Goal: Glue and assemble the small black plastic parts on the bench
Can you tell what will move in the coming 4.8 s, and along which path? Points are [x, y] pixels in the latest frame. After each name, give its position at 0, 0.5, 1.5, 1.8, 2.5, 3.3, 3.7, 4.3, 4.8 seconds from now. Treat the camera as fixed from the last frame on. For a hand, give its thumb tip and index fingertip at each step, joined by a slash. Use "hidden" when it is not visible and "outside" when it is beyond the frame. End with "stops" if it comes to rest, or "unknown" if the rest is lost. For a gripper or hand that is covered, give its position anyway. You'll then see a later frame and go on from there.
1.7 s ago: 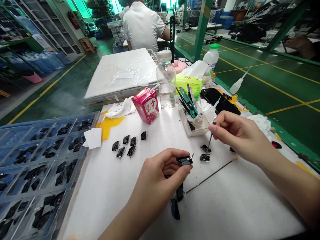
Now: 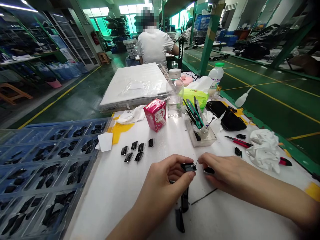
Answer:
black plastic shell with wire: [189, 167] [188, 167] [193, 165] [196, 167] [198, 174] [203, 177] [203, 177] [205, 178] [208, 178]
black plastic cover piece: [209, 171] [207, 168] [205, 179] [204, 179] [202, 178] [202, 177] [201, 176] [202, 178] [204, 177]
left hand: [199, 175]/[196, 166] [198, 175]/[195, 166] [197, 171]/[194, 162] [195, 176]/[197, 165] [196, 178]/[200, 170] [201, 182]/[206, 173] [200, 182]/[208, 172] [201, 184]/[208, 178] [202, 185]/[210, 182]
right hand: [213, 174]/[203, 170] [212, 173]/[204, 167] [221, 181]/[209, 183] [223, 178]/[209, 185] [221, 174]/[209, 181] [221, 172]/[211, 179] [221, 172]/[210, 178] [220, 173]/[210, 180] [226, 175]/[211, 180]

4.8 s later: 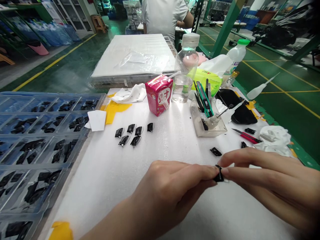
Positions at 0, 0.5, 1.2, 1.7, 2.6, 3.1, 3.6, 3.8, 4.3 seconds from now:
black plastic shell with wire: [218, 173] [216, 173] [211, 171] [209, 173] [216, 192] [205, 165] [210, 173] [211, 176] [211, 180]
black plastic cover piece: [220, 175] [219, 175] [213, 172] [212, 174] [218, 194] [207, 166] [211, 174] [212, 177] [212, 181]
left hand: [211, 182]/[223, 180] [210, 182]/[223, 182] [208, 181]/[213, 179] [211, 177]/[214, 179] [219, 184]/[218, 197] [207, 167]/[211, 168] [216, 181]/[223, 178] [217, 181]/[224, 178] [210, 180]/[217, 183]
right hand: [239, 172]/[220, 176] [235, 174]/[219, 175] [214, 175]/[203, 174] [216, 180]/[209, 179] [227, 194]/[208, 195] [215, 177]/[210, 165] [213, 178]/[202, 173] [215, 177]/[203, 174] [215, 182]/[204, 178]

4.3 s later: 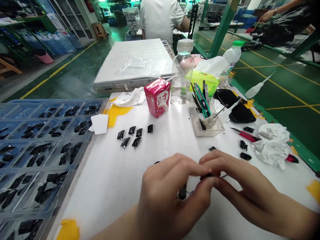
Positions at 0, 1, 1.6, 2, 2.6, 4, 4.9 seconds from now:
black plastic shell with wire: [206, 176] [189, 154] [201, 166] [202, 167] [202, 167] [196, 159] [195, 159]
black plastic cover piece: [207, 177] [189, 154] [202, 166] [203, 167] [202, 167] [196, 159] [195, 159]
thin rod with orange tip: [223, 176] [209, 175] hidden hidden hidden [204, 178] [196, 193]
left hand: [205, 176]/[210, 178] [198, 160]/[194, 157] [204, 176]/[209, 173] [203, 178]/[209, 178] [201, 176]/[206, 174] [197, 158]/[197, 160] [194, 162]/[195, 163]
right hand: [211, 178]/[200, 175] [219, 181]/[209, 179] [215, 167]/[208, 166] [214, 168]/[208, 168] [212, 168]/[208, 169] [215, 180]/[213, 193] [210, 188]/[200, 199]

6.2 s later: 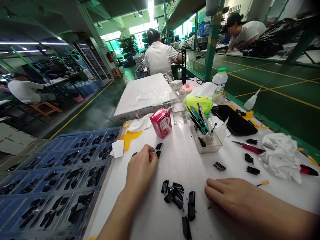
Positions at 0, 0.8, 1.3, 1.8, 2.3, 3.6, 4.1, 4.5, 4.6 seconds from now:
white glue squeeze bottle: [222, 130] [232, 130] [255, 132] [249, 150] [234, 155] [240, 199] [265, 201] [257, 199] [256, 199]
black plastic shell with wire: hidden hidden [171, 186] [180, 176] [188, 171] [198, 178] [201, 179] stops
left hand: [153, 154]/[154, 154] [169, 192]/[179, 189] [174, 190]/[180, 192] [178, 173]/[185, 176] [194, 179]/[195, 168] [202, 177]/[203, 168] [208, 182]/[204, 174] [210, 186]/[206, 174] [209, 185]/[206, 174]
right hand: [220, 193]/[211, 202] [228, 132]/[228, 128] [238, 132]/[239, 129] [236, 145]/[229, 146] [227, 150]/[216, 150] [223, 187]/[208, 178] [250, 205]/[226, 193] [234, 198]/[218, 192] [235, 197]/[220, 193]

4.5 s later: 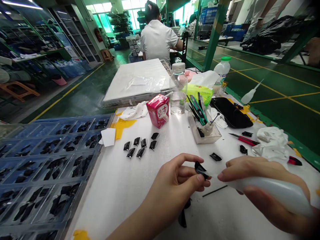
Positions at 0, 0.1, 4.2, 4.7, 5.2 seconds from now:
white glue squeeze bottle: [270, 191] [269, 190] hidden hidden [263, 127]

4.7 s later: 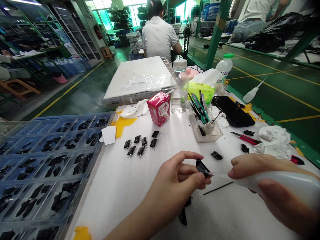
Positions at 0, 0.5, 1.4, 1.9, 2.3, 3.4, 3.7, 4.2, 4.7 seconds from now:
white glue squeeze bottle: hidden [266, 125] [225, 119] stops
black plastic shell with wire: [203, 169] [203, 168] [191, 152] stops
black plastic cover piece: [217, 155] [217, 155] [213, 156] [203, 158] [203, 158] [203, 158] [203, 158] [203, 158] hidden
black plastic cover piece: [245, 148] [245, 148] [246, 145] [247, 144] [214, 148] [214, 149] [214, 149] [211, 144] hidden
black plastic cover piece: hidden [249, 158] [249, 158] [249, 158] [239, 158] [217, 158] [218, 161] [208, 159] [198, 159]
left hand: [207, 176]/[204, 161] [209, 174]/[202, 162] [198, 155]/[191, 148] [195, 152]/[188, 145] [197, 153]/[189, 145] [198, 154]/[190, 147] [199, 155]/[190, 148] [193, 151]/[185, 145] [198, 154]/[188, 147]

